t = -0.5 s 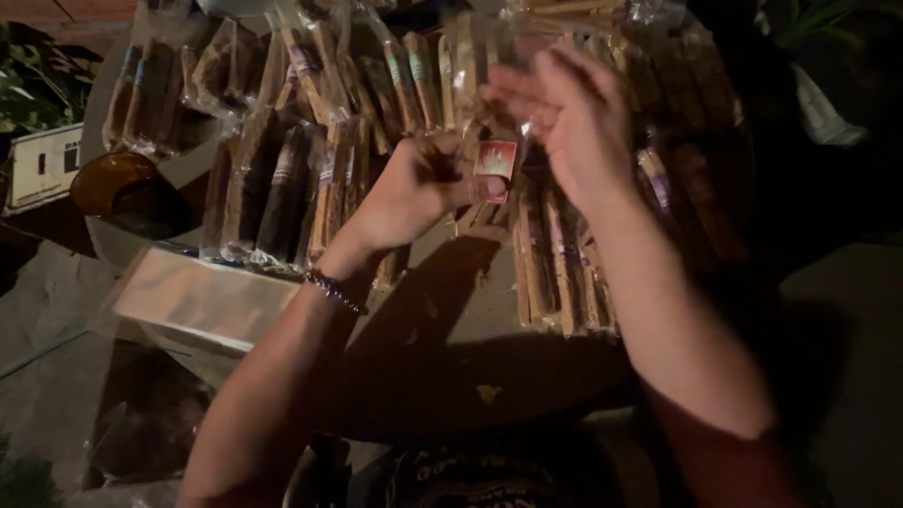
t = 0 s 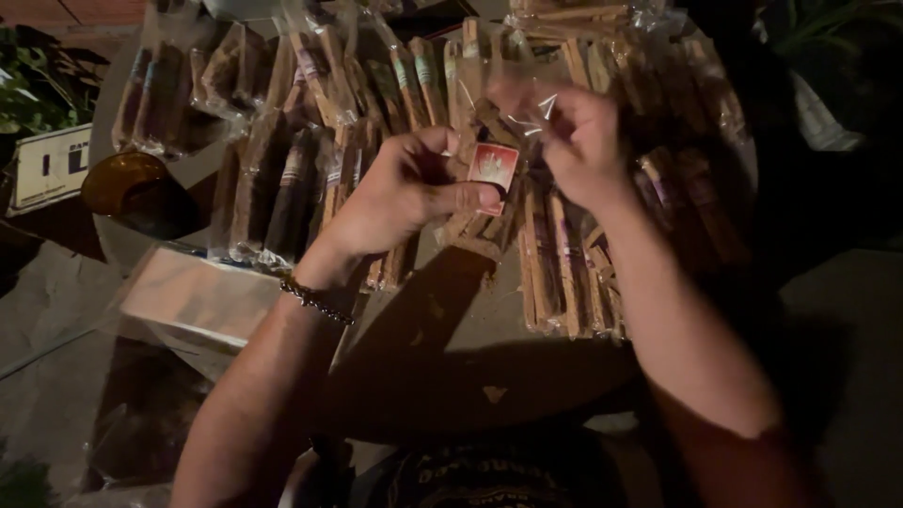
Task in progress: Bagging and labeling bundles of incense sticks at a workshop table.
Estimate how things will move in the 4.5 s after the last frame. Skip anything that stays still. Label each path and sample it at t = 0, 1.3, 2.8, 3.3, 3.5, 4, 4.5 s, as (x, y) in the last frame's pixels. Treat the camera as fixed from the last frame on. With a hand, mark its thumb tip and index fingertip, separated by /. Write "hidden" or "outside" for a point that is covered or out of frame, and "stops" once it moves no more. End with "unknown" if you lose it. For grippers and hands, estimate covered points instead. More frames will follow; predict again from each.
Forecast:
small clear bag of wood pieces with red label: (488, 169) (485, 131) (394, 206) (400, 223) (367, 225) outside (148, 351)
left hand: (489, 199)/(466, 188) (478, 135)/(474, 156) (386, 221)/(390, 227) (391, 235)/(396, 247) (354, 244)/(354, 252) outside/(32, 501) (171, 392)/(172, 396)
right hand: (535, 127)/(501, 90) (475, 191)/(498, 158) unknown

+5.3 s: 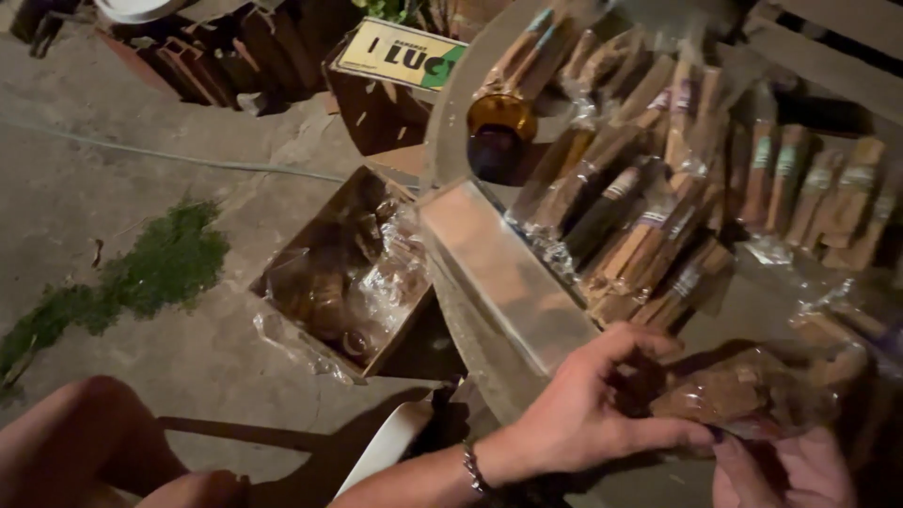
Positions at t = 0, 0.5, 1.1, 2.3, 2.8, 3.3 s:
small clear bag of wood pieces with red label: (734, 395) (735, 421) (711, 413) outside outside outside
left hand: (691, 436)/(677, 357) (716, 447)/(720, 403) (696, 426)/(689, 380) outside outside outside
right hand: (717, 433)/(763, 386) (732, 500)/(767, 449) outside outside outside outside

